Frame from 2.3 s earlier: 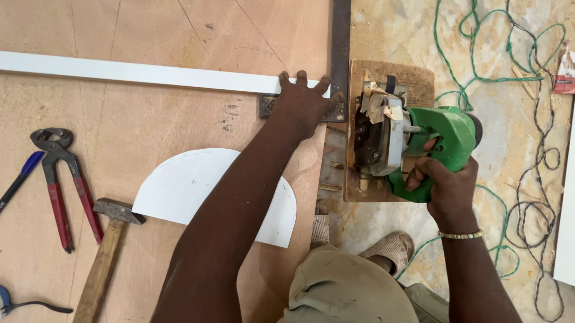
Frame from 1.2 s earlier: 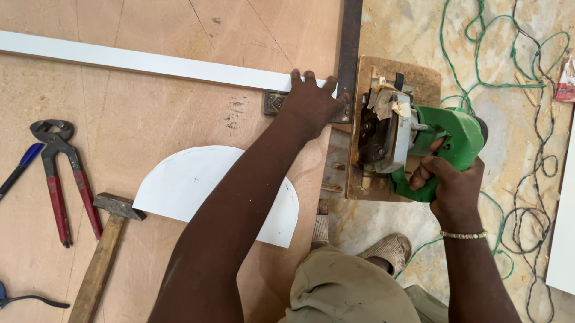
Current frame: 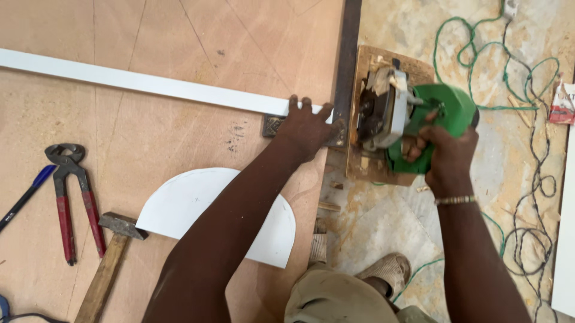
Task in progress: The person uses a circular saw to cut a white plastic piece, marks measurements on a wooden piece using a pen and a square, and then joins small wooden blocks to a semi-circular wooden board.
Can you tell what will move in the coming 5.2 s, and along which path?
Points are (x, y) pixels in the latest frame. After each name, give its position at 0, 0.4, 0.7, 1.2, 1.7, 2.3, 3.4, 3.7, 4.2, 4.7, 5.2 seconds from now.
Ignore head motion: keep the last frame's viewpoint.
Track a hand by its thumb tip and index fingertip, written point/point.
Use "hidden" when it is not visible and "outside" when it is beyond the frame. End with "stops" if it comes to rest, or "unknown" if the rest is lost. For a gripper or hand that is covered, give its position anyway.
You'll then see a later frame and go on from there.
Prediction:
green circular saw: (406, 117) (457, 183) (433, 208) (457, 211) (444, 211) stops
long white strip: (166, 87) (163, 93) (152, 87) (147, 93) (147, 93) (147, 93) (63, 54) (83, 55) (115, 77) (122, 78) (123, 79)
metal try square: (343, 99) (356, 99) (360, 85) (308, 84) (308, 84) (341, 92) (274, 32) stops
small white block: hidden hidden (350, 130) (355, 142) (359, 149) (389, 141) (326, 104) (327, 109) (324, 111) stops
left hand: (313, 141)/(341, 122) (301, 148)/(340, 123) (310, 136)/(341, 102) (323, 120)/(311, 109) (370, 164)/(350, 156) (312, 141)/(316, 113) (238, 73)/(245, 59) (313, 116)/(319, 94) (309, 122)/(313, 99) (319, 122)/(323, 96) (320, 120)/(323, 93)
right hand: (426, 127)/(428, 116) (500, 204)/(495, 205) (449, 251)/(443, 251) (434, 230)/(426, 223) (389, 196)/(390, 184) (400, 158)/(414, 149) (336, 118)/(338, 97) (334, 125)/(337, 102) (339, 126)/(347, 102) (344, 125)/(349, 104) (344, 124)/(348, 101)

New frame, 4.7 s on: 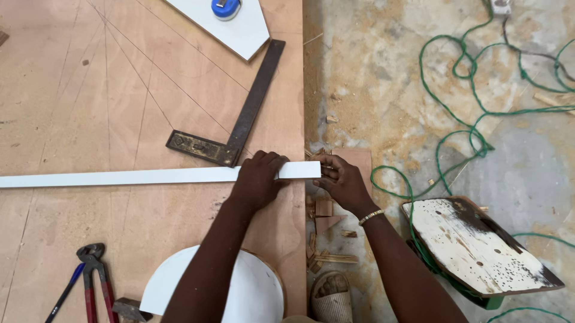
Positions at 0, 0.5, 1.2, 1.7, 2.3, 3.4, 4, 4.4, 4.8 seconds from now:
long white strip: (157, 177) (156, 178) (138, 175) (115, 168) (95, 171) (96, 173) (104, 177) (104, 177) (143, 171)
blue-capped pen: (66, 293) (66, 293) (66, 293) (66, 293) (82, 232) (252, 199) (130, 194) (159, 203) (159, 203)
small white block: (301, 170) (300, 169) (290, 170) (293, 165) (283, 171) (281, 164) (239, 211) (229, 213) (229, 213)
left hand: (288, 185)/(286, 163) (288, 183)/(285, 160) (285, 183)/(283, 166) (248, 189)/(236, 168) (90, 244)/(94, 239) (249, 202)/(249, 197) (156, 193)/(135, 170) (225, 146)/(230, 140) (227, 156)/(232, 146)
right hand: (316, 181)/(317, 162) (314, 180)/(314, 160) (307, 182)/(296, 175) (308, 179)/(307, 173) (304, 188)/(293, 176) (298, 187)/(288, 167) (258, 216)/(245, 208) (315, 205)/(325, 185) (330, 167)/(333, 168)

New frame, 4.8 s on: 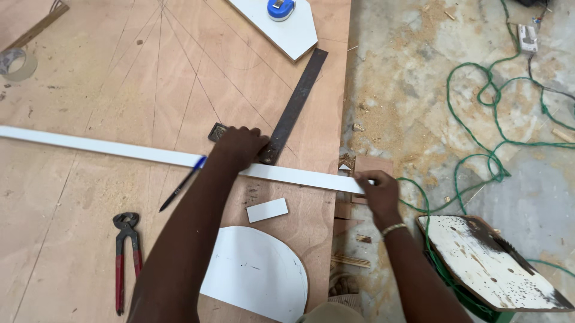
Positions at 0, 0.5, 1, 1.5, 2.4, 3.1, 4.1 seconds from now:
green circular saw: (485, 266) (485, 266) (485, 266) (485, 266) (488, 253) (465, 258) (376, 216)
long white strip: (175, 159) (195, 165) (214, 167) (218, 168) (237, 171) (215, 173) (186, 170)
metal try square: (286, 126) (282, 121) (342, 163) (345, 152) (337, 152) (339, 157) (340, 158)
left hand: (257, 153)/(262, 145) (254, 150)/(258, 143) (323, 214)/(329, 199) (319, 207)/(343, 173) (314, 202)/(337, 179) (308, 207)/(336, 180) (307, 206)/(334, 182)
right hand: (356, 177)/(358, 178) (398, 189)/(410, 189) (351, 203)/(336, 203) (349, 192)/(347, 198) (503, 294)/(480, 275) (507, 264)/(509, 258) (407, 249)/(408, 218)

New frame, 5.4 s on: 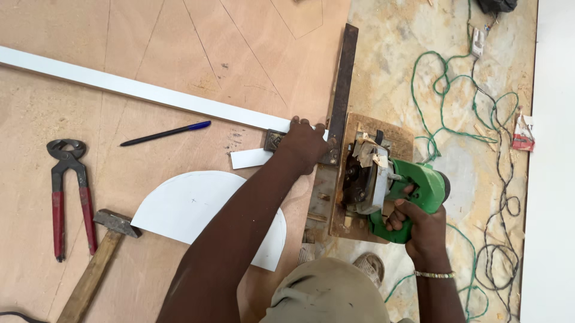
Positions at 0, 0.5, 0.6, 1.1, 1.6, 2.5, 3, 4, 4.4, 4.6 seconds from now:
green circular saw: (386, 182) (386, 179) (385, 182) (387, 176) (388, 163) (419, 218) (428, 214) (445, 243) stops
long white strip: (162, 94) (157, 99) (157, 100) (154, 99) (148, 98) (39, 98) stops
metal try square: (338, 118) (336, 120) (336, 120) (336, 119) (334, 117) (328, 82) stops
small white block: (251, 158) (251, 158) (251, 158) (251, 158) (251, 158) (251, 158) (251, 158) (265, 205) (219, 221) (219, 221)
small white block: hidden hidden hidden hidden hidden hidden hidden (273, 259) (281, 270) (279, 270)
left hand: (306, 160)/(334, 142) (308, 159)/(331, 143) (307, 159)/(330, 143) (312, 155)/(332, 141) (311, 155)/(331, 141) (344, 156)/(339, 135) (309, 146)/(301, 138) (266, 274)/(262, 246) (279, 295)/(268, 271) (232, 252)/(210, 230)
right hand: (399, 203)/(405, 192) (402, 201)/(405, 190) (399, 204)/(403, 194) (401, 196)/(406, 188) (404, 178)/(408, 170) (433, 256)/(428, 255) (408, 253)/(403, 252) (282, 214)/(269, 192) (285, 222)/(284, 198) (285, 283)/(289, 220)

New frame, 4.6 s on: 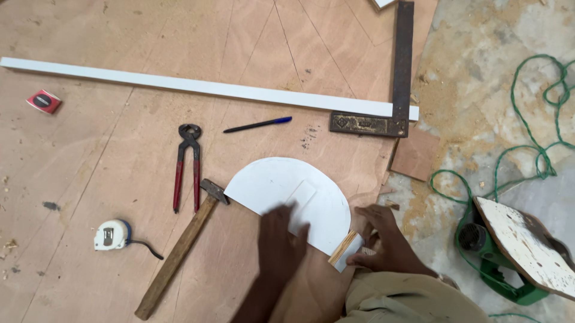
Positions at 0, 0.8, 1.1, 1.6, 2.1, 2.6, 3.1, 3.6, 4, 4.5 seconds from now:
small white block: (300, 198) (308, 179) (317, 175) (315, 182) (319, 190) (314, 190) (317, 185) stops
small white block: (346, 251) (371, 220) (383, 212) (378, 225) (365, 199) (362, 200) (362, 199) (368, 191) (373, 194) (374, 189)
white semi-circular board: (289, 197) (303, 191) (314, 182) (313, 183) (308, 177) (308, 177) (305, 179) (314, 176) stops
left hand: (308, 225)/(293, 203) (320, 187)/(309, 163) (319, 206)/(312, 160) (309, 206)/(320, 162) (316, 216)/(324, 166) (308, 215)/(319, 168) (300, 207)/(282, 145) (281, 205)/(256, 166) (374, 203)/(376, 165) (376, 189)/(380, 167)
right hand: (350, 263)/(358, 210) (373, 231)/(373, 198) (373, 228)/(391, 191) (377, 231)/(378, 209) (353, 204)/(378, 180) (355, 224)/(375, 181) (352, 228)/(384, 178) (363, 214)/(378, 181) (372, 217)/(382, 200) (377, 213)/(384, 203)

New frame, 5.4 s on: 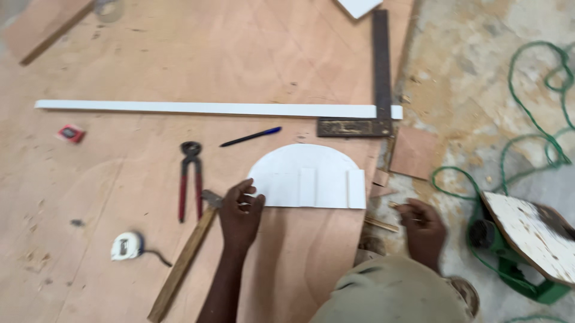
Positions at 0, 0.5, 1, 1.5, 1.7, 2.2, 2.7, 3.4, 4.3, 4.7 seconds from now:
long white strip: (218, 109) (218, 109) (218, 109) (218, 109) (218, 109) (218, 109) (218, 109) (260, 97) (260, 85) (277, 90)
metal try square: (383, 94) (383, 94) (383, 94) (383, 94) (383, 94) (383, 94) (388, 97) (360, 93) (344, 95) (344, 95)
small white block: (307, 187) (309, 188) (308, 185) (305, 191) (305, 191) (305, 191) (305, 191) (305, 191) (429, 118) (423, 115)
left hand: (261, 197)/(251, 181) (321, 198)/(293, 170) (320, 199)/(285, 173) (328, 195)/(317, 171) (360, 210)/(358, 172) (440, 241)/(444, 227) (373, 142)/(376, 119) (338, 126)/(345, 105) (387, 132)/(397, 97) (408, 122)/(418, 103)
right hand: (404, 209)/(409, 201) (414, 208)/(413, 197) (408, 213)/(408, 203) (378, 176)/(374, 169) (372, 204)/(346, 187) (462, 198)/(456, 180) (411, 146)/(408, 142) (440, 145)/(440, 143) (410, 118)/(445, 112) (431, 118)/(446, 114)

